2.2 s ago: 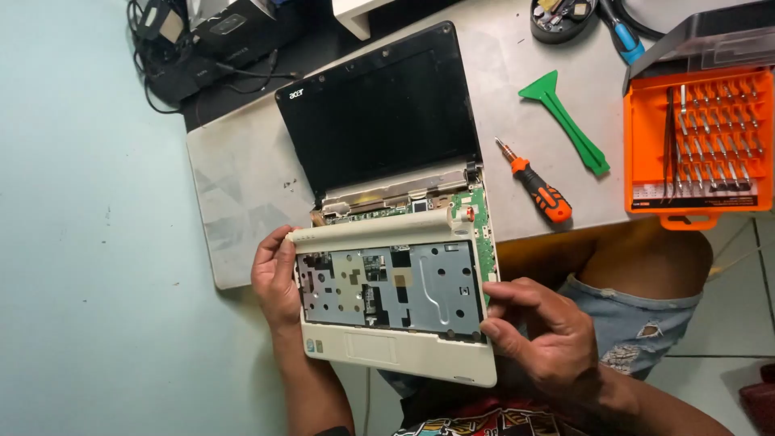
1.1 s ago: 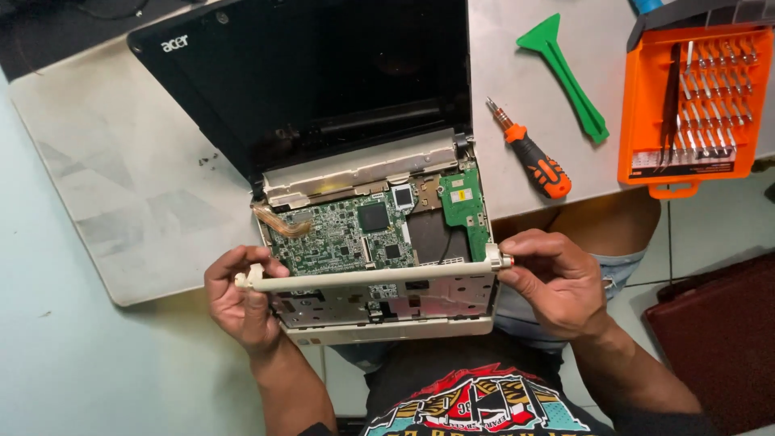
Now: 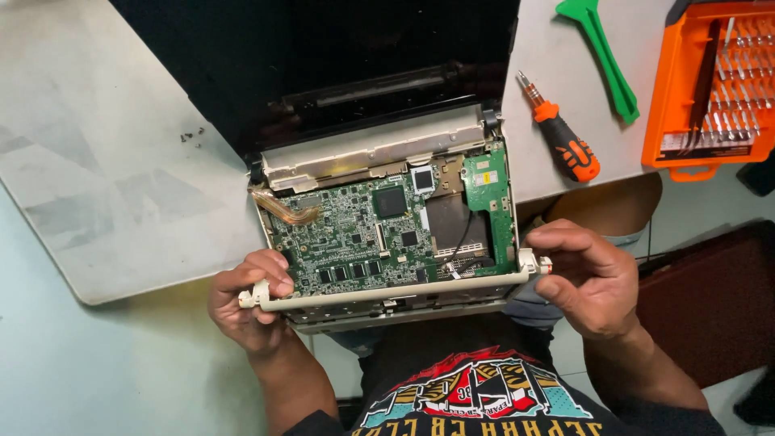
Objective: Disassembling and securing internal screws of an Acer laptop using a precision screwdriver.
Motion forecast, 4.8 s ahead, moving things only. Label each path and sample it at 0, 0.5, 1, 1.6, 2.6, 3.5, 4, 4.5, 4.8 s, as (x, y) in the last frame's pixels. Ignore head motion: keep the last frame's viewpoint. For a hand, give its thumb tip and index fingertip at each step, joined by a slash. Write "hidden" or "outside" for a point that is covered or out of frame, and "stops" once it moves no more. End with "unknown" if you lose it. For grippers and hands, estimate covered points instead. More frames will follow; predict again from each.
white palm rest cover with metal keyboard plate: (397, 304) (403, 305) (406, 307) (408, 319) (411, 315) (405, 257) (398, 257) (396, 261) (391, 265)
left hand: (269, 317)/(256, 277) (273, 320)/(262, 276) (264, 316)/(261, 273) (280, 315)/(274, 279) (256, 322)/(259, 281) (275, 300)/(250, 270) (268, 296)/(240, 269) (260, 296)/(233, 270) (256, 291)/(239, 266)
right hand: (540, 289)/(537, 244) (535, 286)/(534, 251) (532, 294)/(533, 254) (545, 317)/(536, 311) (537, 316)/(536, 313) (536, 208)/(536, 163) (521, 200)/(537, 143) (525, 195)/(536, 146) (515, 212)/(529, 158)

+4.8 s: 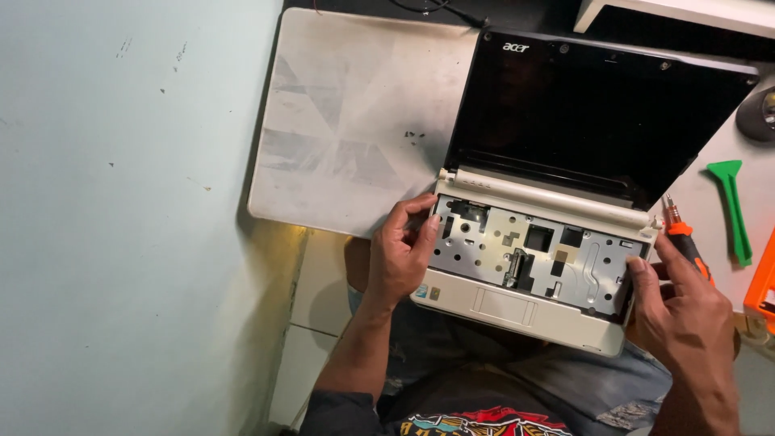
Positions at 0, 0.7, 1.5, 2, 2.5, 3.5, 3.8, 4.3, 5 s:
white Acer netbook with black screen: (551, 191) (551, 191) (551, 191) (551, 191) (551, 191) (551, 191) (551, 191) (557, 175) (558, 172)
white palm rest cover with metal keyboard plate: (533, 259) (537, 253) (551, 240) (547, 240) (544, 235) (544, 250) stops
left hand: (436, 225)/(434, 203) (441, 218)/(441, 179) (446, 209)/(453, 173) (452, 202)/(454, 174) (454, 196)/(454, 174) (452, 189)/(447, 159) (455, 183)/(453, 156) (479, 188)/(453, 164) (490, 198)/(479, 161)
right hand: (637, 266)/(659, 233) (649, 266)/(674, 232) (655, 271)/(678, 234) (648, 269)/(666, 234) (642, 255)/(654, 230) (641, 272)/(663, 245) (638, 270)/(661, 248) (671, 246)/(707, 228) (649, 116)/(724, 0)

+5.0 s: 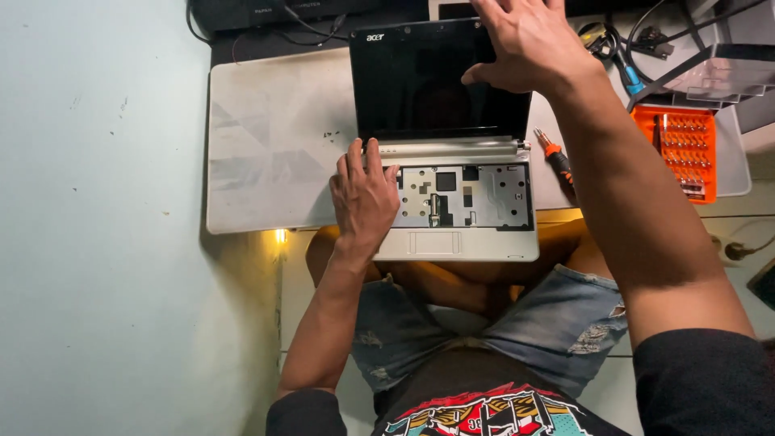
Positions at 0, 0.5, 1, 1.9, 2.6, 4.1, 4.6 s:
white Acer netbook with black screen: (444, 143) (441, 137) (440, 138) (431, 161) (431, 160) (426, 167) (425, 169)
white palm rest cover with metal keyboard plate: (451, 201) (443, 196) (442, 198) (437, 204) (431, 203) stops
left hand: (393, 169)/(372, 140) (503, 213)/(470, 138) (501, 213)/(469, 139) (496, 202)/(458, 149) (417, 252)/(386, 205) (363, 200)/(343, 165) (368, 202)/(344, 166)
right hand: (474, 77)/outside (472, 68)/(473, 6) (472, 69)/(478, 11) (474, 101)/(474, 57) (503, 272)/(510, 225) (517, 219)/(531, 200) (522, 217)/(532, 196)

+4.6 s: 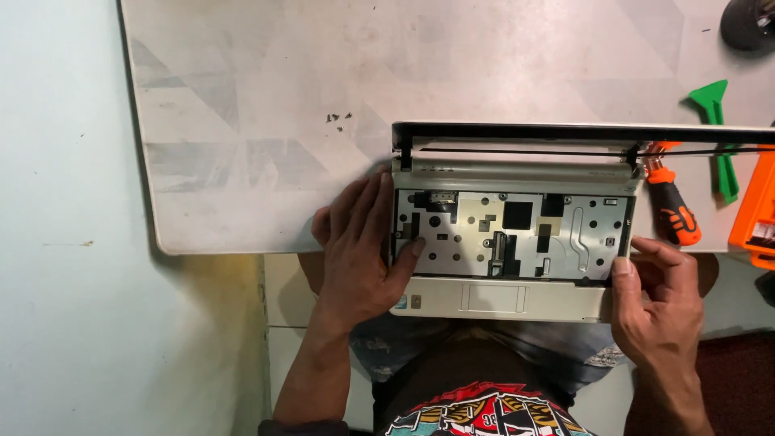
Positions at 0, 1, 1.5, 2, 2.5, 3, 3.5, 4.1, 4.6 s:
white Acer netbook with black screen: (518, 206) (526, 240) (553, 325) (487, 349) (458, 363) (485, 384) (508, 416) (516, 421) (521, 415)
white palm rest cover with metal keyboard plate: (511, 242) (513, 279) (476, 347) (438, 355) (413, 355) (433, 373) (450, 394) (470, 393) (478, 398)
left hand: (422, 241)/(389, 179) (405, 284)/(379, 248) (450, 377)/(422, 331) (400, 383)/(401, 372) (393, 397)/(386, 380) (399, 391)/(395, 380) outside/(401, 409) (500, 431)/(480, 388) outside/(498, 391)
right hand: (620, 269)/(640, 242) (611, 278)/(597, 292) (540, 412)/outside (591, 385)/(514, 330) (496, 315)/(464, 303) (471, 336)/(444, 329) (502, 350)/(473, 338) (537, 360)/(504, 344) (537, 337)/(510, 325)

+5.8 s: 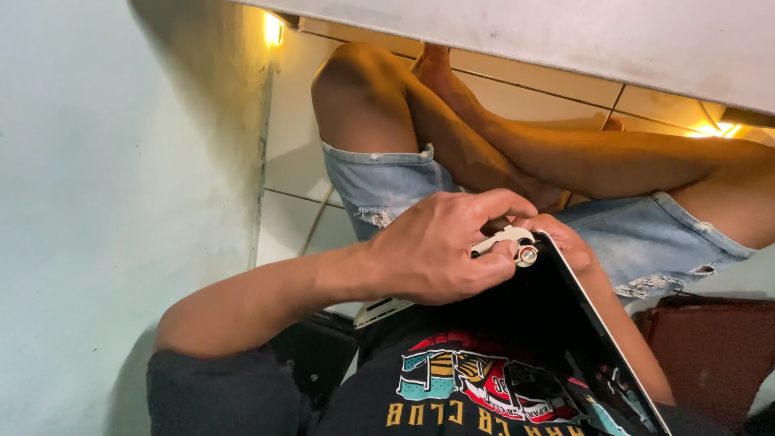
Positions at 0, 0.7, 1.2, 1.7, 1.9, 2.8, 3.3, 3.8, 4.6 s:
white Acer netbook with black screen: (527, 300) (526, 298) (531, 299) (518, 303) (512, 309) (530, 301) (529, 294) (516, 228) outside
white palm rest cover with metal keyboard plate: (458, 281) (483, 274) (485, 271) (442, 300) (436, 307) (460, 286) (498, 249) (443, 238) outside
left hand: (505, 251)/(524, 230) (506, 263)/(519, 233) (508, 268)/(525, 227) (511, 258)/(514, 246) (506, 260)/(508, 254) (518, 277)/(512, 240) (514, 242)/(506, 228) (447, 124)/(452, 131) outside
right hand: (554, 262)/(522, 250) (540, 243)/(506, 230) (534, 256)/(494, 238) (547, 268)/(508, 255) (553, 275)/(511, 260) (540, 257)/(502, 240) (541, 247)/(506, 239) (695, 244)/(566, 176) (737, 90)/outside

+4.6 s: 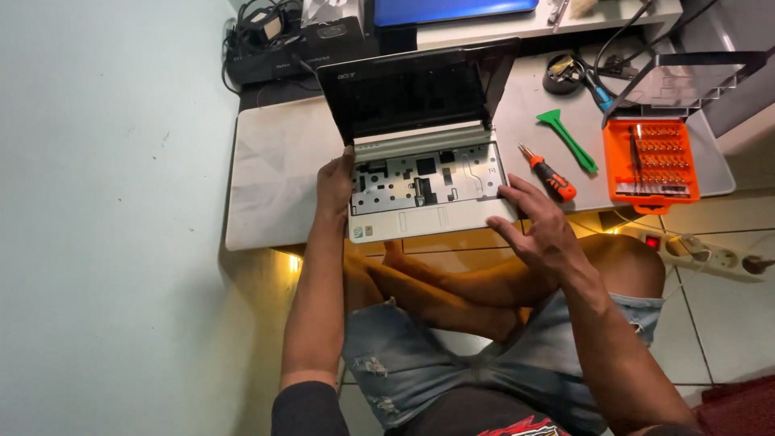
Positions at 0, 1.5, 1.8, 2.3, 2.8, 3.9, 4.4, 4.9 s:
left hand: (351, 149)/(357, 158) (388, 185)/(357, 155) (420, 203)/(390, 148) (431, 228)/(407, 165) (437, 224)/(417, 184) (399, 196)/(376, 154) (418, 200)/(380, 152) (452, 192)/(431, 156)
right hand: (486, 224)/(497, 187) (500, 216)/(495, 193) (491, 208)/(497, 190) (461, 211)/(467, 155) (458, 210)/(465, 158) (456, 207)/(467, 157) (465, 221)/(475, 176) (558, 187)/(580, 159)

